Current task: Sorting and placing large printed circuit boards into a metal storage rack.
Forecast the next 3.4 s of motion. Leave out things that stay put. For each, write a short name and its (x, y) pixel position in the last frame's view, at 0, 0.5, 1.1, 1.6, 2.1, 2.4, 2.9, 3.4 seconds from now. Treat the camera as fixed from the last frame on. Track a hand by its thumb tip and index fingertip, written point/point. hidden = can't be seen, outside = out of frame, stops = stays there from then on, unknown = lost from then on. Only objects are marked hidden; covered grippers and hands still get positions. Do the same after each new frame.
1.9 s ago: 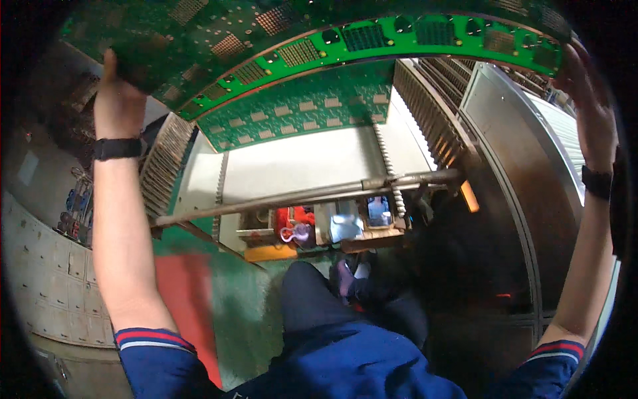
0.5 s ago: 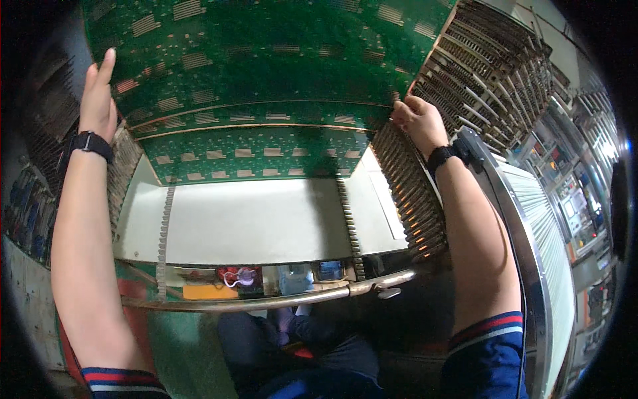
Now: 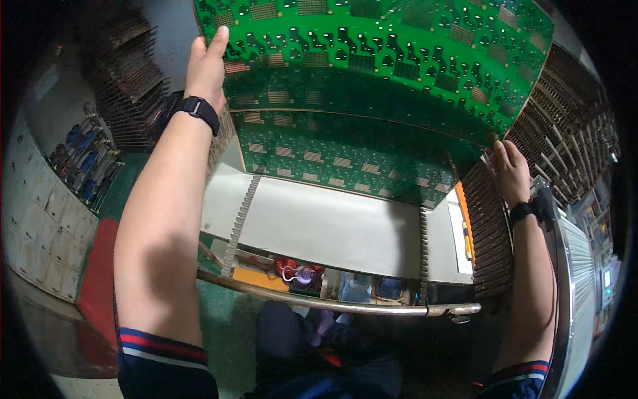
large green circuit board: (364, 70) (367, 99) (392, 105) (388, 138) (378, 116) stops
left hand: (224, 26)/(221, 29) (222, 24)/(203, 19) (392, 27)/outside (361, 99)/(383, 58) (392, 308)/(397, 272) (370, 231)/(367, 222) (421, 221)/(404, 215) (445, 215)/(430, 203)
right hand: (496, 141)/(491, 148) (499, 139)/(498, 138) (564, 264)/(571, 239) (556, 282)/(565, 254) (555, 282)/(562, 259) (526, 303)/(530, 292) (528, 303)/(530, 291) (538, 304)/(540, 287)

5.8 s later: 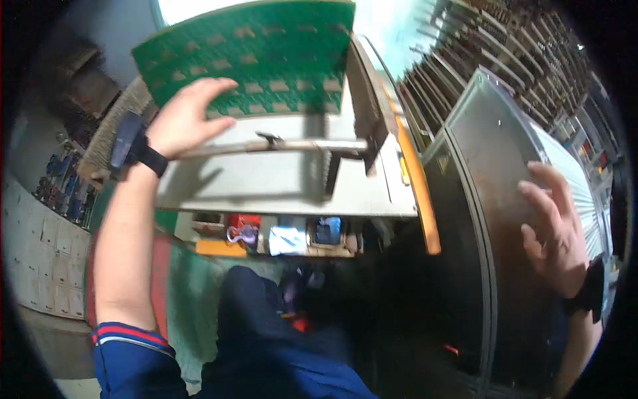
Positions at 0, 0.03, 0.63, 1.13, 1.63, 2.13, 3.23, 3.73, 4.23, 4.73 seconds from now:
left hand: (222, 120)/(230, 83) (224, 121)/(231, 82) (220, 122)/(226, 71) (206, 120)/(218, 68) (206, 122)/(222, 73) (195, 123)/(211, 80) (207, 112)/(221, 59) (216, 115)/(221, 68) (215, 114)/(214, 73) (214, 105)/(215, 61)
right hand: (537, 229)/(526, 186) (537, 230)/(527, 187) (540, 224)/(539, 178) (542, 209)/(549, 167) (541, 198)/(543, 162) (542, 175)/(537, 161) (557, 177)/(552, 155) stops

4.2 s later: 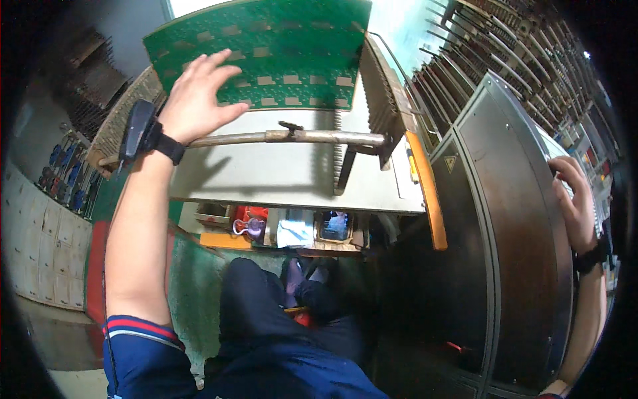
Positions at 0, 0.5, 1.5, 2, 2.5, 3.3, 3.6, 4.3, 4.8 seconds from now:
left hand: (234, 107)/(234, 67) (233, 98)/(237, 55) (226, 102)/(237, 58) (224, 101)/(233, 63) (227, 102)/(243, 54) (224, 103)/(240, 57) (222, 101)/(241, 56) (228, 101)/(243, 57) (225, 106)/(236, 66)

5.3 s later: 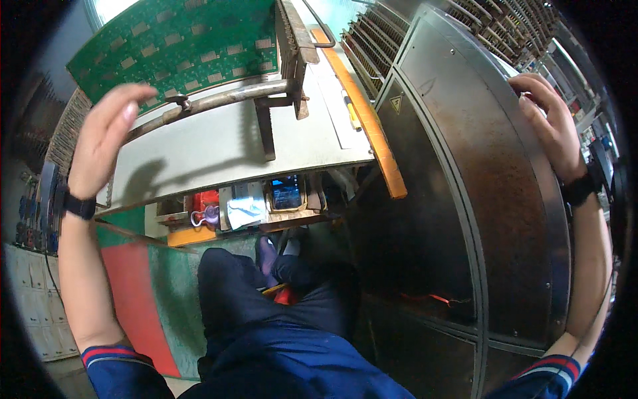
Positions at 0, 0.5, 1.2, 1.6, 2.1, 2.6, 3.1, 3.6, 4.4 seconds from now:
slotted metal storage rack: (184, 92) (182, 85) (183, 75) (183, 74) (181, 75) (179, 74) (182, 78) (171, 83) (181, 79)
left hand: (133, 108)/(144, 94) (167, 114)/(161, 112) (175, 95)/(159, 101) (175, 96)/(159, 102) (173, 96)/(159, 100) (175, 97)/(158, 103) (204, 66)/(190, 88) (200, 78)/(185, 81) (183, 96)/(157, 105)
right hand: (525, 103)/(515, 85) (526, 107)/(518, 87) (503, 138)/(511, 133) (499, 139)/(503, 130) (499, 139)/(503, 129) (499, 139)/(496, 126) (475, 148)/(478, 136) (473, 146)/(471, 128) (559, 116)/(571, 132)

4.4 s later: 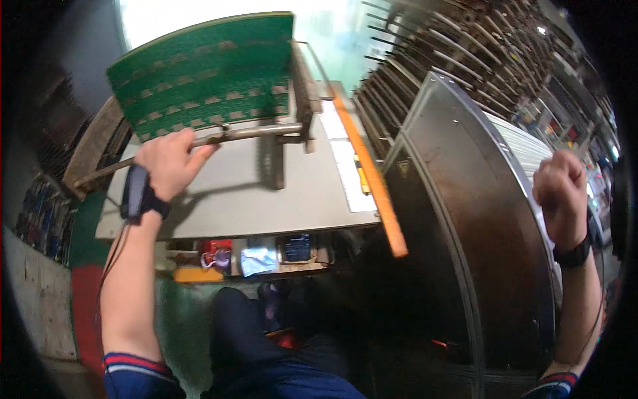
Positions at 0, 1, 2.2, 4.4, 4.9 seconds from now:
left hand: (210, 148)/(185, 151) (192, 149)/(173, 151) (206, 141)/(177, 150) unknown
right hand: (548, 174)/(559, 186) (529, 166)/(538, 179) (514, 172)/(533, 184) (471, 194)/(471, 188) (485, 196)/(493, 194)

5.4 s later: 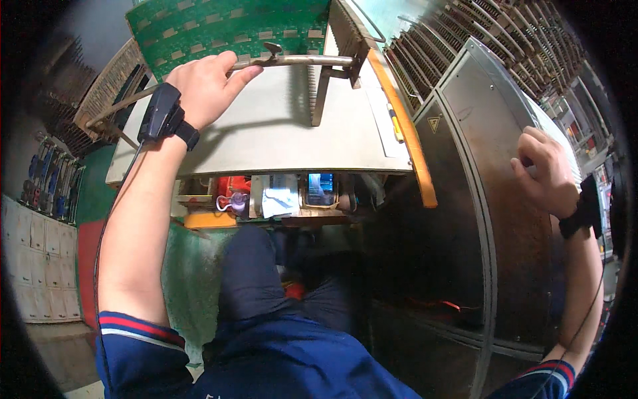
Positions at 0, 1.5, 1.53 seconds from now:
large green circuit board: (231, 25) (209, 18) (209, 20)
slotted metal storage rack: (231, 62) (202, 80) (200, 82)
left hand: (254, 70)/(223, 76) (117, 70)/(121, 73) (119, 71)/(123, 73)
right hand: (519, 165)/(531, 162) (392, 13)/(390, 18) (387, 13)/(384, 20)

